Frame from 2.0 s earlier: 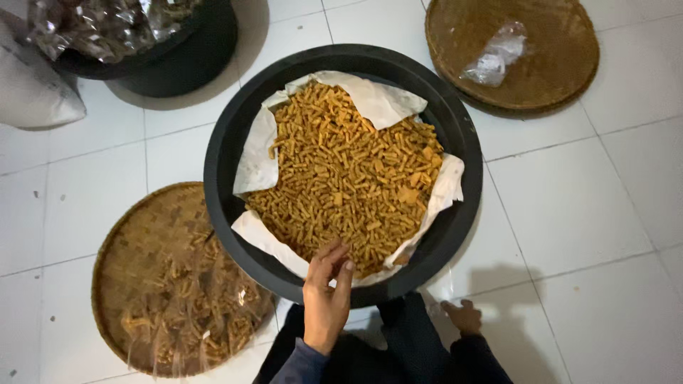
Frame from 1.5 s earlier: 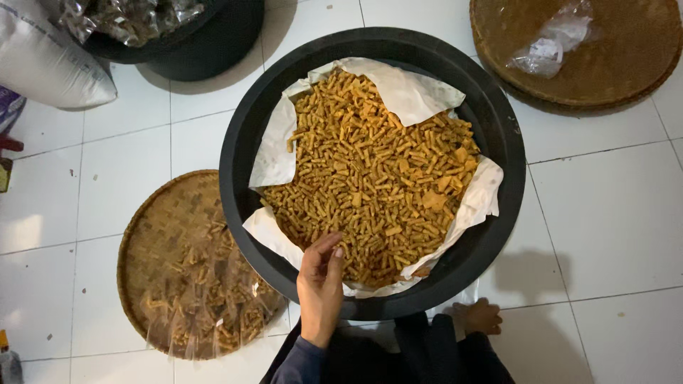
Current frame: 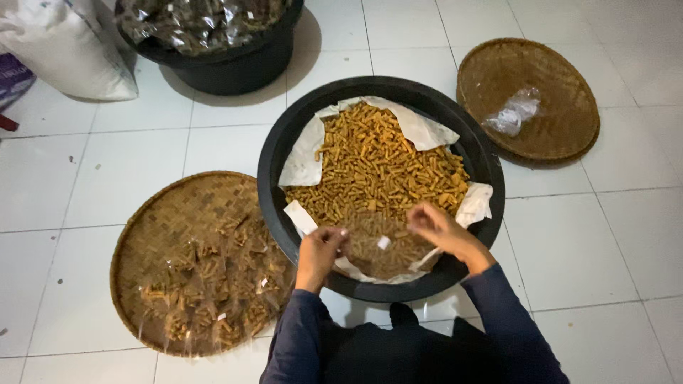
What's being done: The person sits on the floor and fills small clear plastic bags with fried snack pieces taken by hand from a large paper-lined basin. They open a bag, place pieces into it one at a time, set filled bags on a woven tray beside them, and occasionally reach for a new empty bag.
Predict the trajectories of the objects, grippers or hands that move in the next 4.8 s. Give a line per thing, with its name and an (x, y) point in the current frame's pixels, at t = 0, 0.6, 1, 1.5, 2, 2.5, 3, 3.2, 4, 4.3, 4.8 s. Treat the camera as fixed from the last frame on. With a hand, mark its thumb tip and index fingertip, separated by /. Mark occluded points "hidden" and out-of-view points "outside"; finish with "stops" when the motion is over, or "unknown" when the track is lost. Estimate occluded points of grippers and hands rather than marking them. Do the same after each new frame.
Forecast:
small clear plastic bag: (379, 242) (366, 240) (359, 216) (373, 223) (393, 219) (346, 219) (333, 219) (335, 218) (336, 220) (343, 223) (357, 236)
left hand: (342, 231)/(344, 238) (352, 219)/(358, 229) (364, 228)/(357, 226) (395, 230)/(391, 226) (382, 244)/(387, 222) (339, 225)/(339, 209) (326, 226)/(324, 209) (327, 224)/(324, 208) (331, 222)/(327, 209) (337, 222)/(332, 208) (347, 225)/(349, 221)
right hand: (410, 228)/(412, 224) (368, 226)/(370, 218) (369, 231)/(365, 226) (407, 235)/(390, 211) (404, 243)/(390, 228) (368, 220)/(374, 198) (368, 228)/(382, 197) (359, 242)/(371, 207) (368, 257)/(368, 226) (378, 248)/(366, 229) (386, 217)/(388, 206)

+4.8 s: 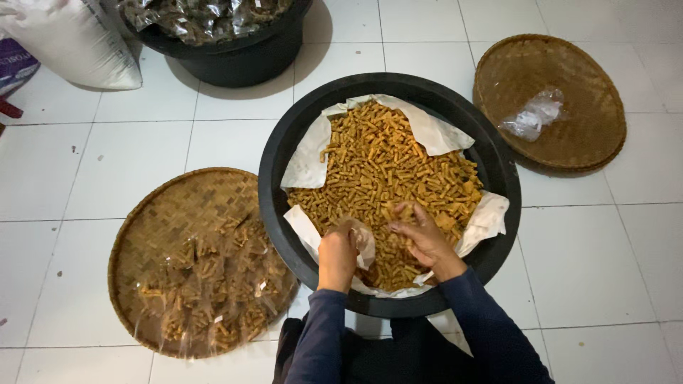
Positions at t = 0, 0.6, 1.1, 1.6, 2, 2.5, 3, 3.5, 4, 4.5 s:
small clear plastic bag: (361, 243) (366, 237) (347, 232) (342, 233) (355, 234) (359, 238) (352, 225) (350, 225) (353, 224) (369, 230)
left hand: (350, 232)/(352, 227) (357, 229)/(357, 222) (328, 226)/(322, 215) (324, 234)/(327, 215) (337, 234)/(338, 219) (352, 238)/(354, 222) (340, 232)/(333, 211) (339, 231)/(331, 207) (346, 232)/(341, 210) (360, 239)/(358, 212)
right hand: (392, 225)/(395, 213) (373, 234)/(366, 221) (359, 242)/(378, 213) (354, 260)/(362, 230) (378, 247)/(376, 229) (361, 242)/(354, 218) (392, 205)/(391, 196) (368, 265)/(373, 245) (382, 255)/(381, 249) (380, 212)/(383, 205)

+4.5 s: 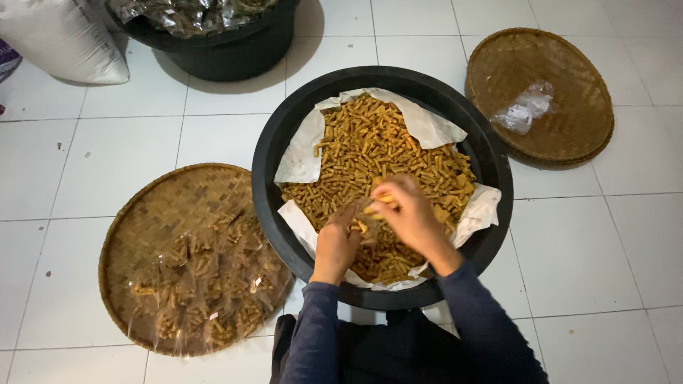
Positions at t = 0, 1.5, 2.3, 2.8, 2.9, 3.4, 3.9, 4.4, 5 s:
small clear plastic bag: (364, 224) (196, 249) hidden hidden hidden hidden hidden hidden hidden
small clear plastic bag: hidden hidden hidden hidden hidden (423, 255) (373, 250) (389, 248) (386, 261)
left hand: (355, 233)/(353, 206) (202, 242)/(188, 230) (384, 277)/(384, 262) (376, 263)/(375, 253) (375, 261)/(375, 251) (378, 249)/(388, 245) (367, 246)/(354, 254) (384, 249)/(373, 252) (377, 250)/(377, 244)
right hand: (375, 206)/(377, 199) (449, 237)/(449, 232) (427, 316)/(461, 316) (466, 308)/(467, 317) (480, 309)/(479, 306) (486, 296)/(484, 296) (419, 243)/(425, 229) (399, 243)/(396, 235) (400, 260)/(385, 248)

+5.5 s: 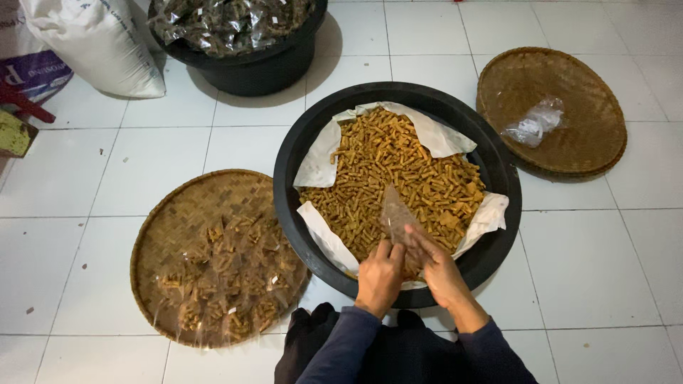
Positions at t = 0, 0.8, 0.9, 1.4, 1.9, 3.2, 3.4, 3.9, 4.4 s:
small clear plastic bag: (399, 221) (363, 234) (358, 232) (322, 224) (327, 227) (337, 223) (335, 222) (363, 227) (379, 228)
handful of fried snack sticks: hidden hidden hidden hidden hidden hidden hidden (401, 231) (397, 202)
left hand: (400, 260)/(402, 249) (355, 235)/(352, 229) (350, 234)/(347, 229) (314, 225)/(312, 220) (313, 225)/(311, 219) (324, 222)/(322, 218) (324, 223)/(322, 216) (351, 226)/(352, 216) (369, 223)/(368, 216)
right hand: (414, 251)/(406, 229) (360, 201)/(357, 192) (344, 207)/(342, 192) (349, 238)/(345, 223) (356, 259)/(353, 238) (365, 258)/(364, 227) (360, 259)/(366, 233) (394, 221)/(394, 215) (384, 213)/(394, 201)

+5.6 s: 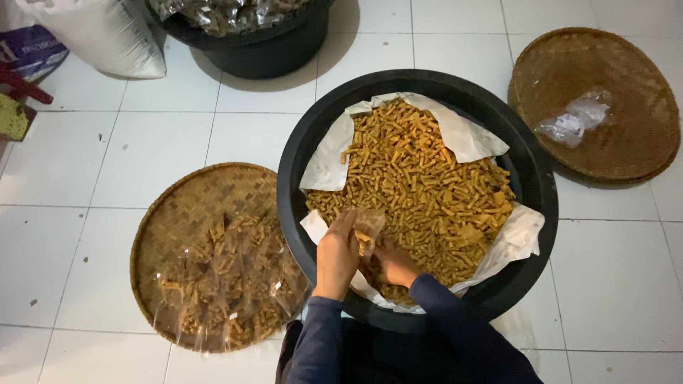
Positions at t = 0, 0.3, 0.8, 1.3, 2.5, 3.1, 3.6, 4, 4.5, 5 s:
small clear plastic bag: (366, 230) (374, 237) (378, 234) (369, 230) (369, 230) (170, 219) (167, 270) (169, 277) stops
large clear packet of plastic bags: (516, 326) (516, 326) (516, 326) (516, 326) (516, 326) (516, 326) (516, 326) (516, 326) (523, 308) (520, 323)
left hand: (352, 232)/(353, 210) (363, 236)/(363, 214) (374, 235)/(372, 212) (352, 230)/(350, 207) (361, 235)/(357, 208) (158, 223)/(140, 207) (173, 285)/(160, 280) (278, 299)/(272, 281) (374, 285)/(371, 269) (388, 285)/(387, 270)
right hand: (364, 268)/(366, 237) (403, 242)/(404, 223) (379, 233)/(385, 214) (392, 230)/(399, 211) (400, 229)/(390, 221) (566, 260)/(558, 259) (522, 328)/(529, 327) (476, 323)/(510, 316) (486, 312)/(525, 317) (498, 328)/(506, 328)

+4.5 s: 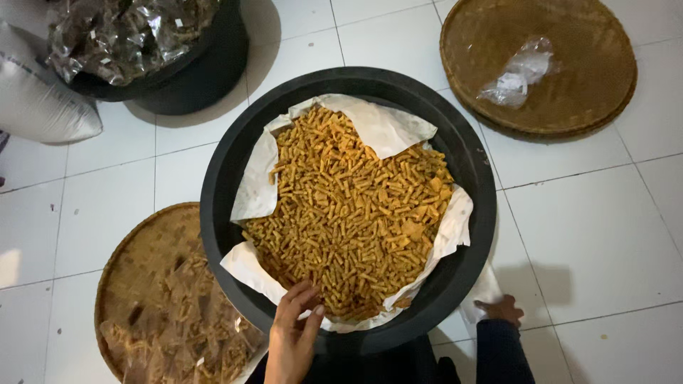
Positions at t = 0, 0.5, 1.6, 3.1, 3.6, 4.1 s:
large clear packet of plastic bags: (482, 297) (473, 316) (471, 365) (511, 314) (494, 290) (522, 309)
small clear plastic bag: hidden hidden hidden (390, 256) (367, 268) (367, 268)
left hand: (319, 306)/(317, 289) (330, 305)/(329, 289) (421, 300)/(418, 274) (458, 261)/(458, 269) (451, 262)/(458, 284) (439, 267)/(449, 285)
right hand: (468, 297)/(510, 294) (480, 313)/(490, 311) (561, 383)/(563, 374) (553, 345)/(493, 302) (472, 315)/(448, 303) (466, 302)/(443, 298)

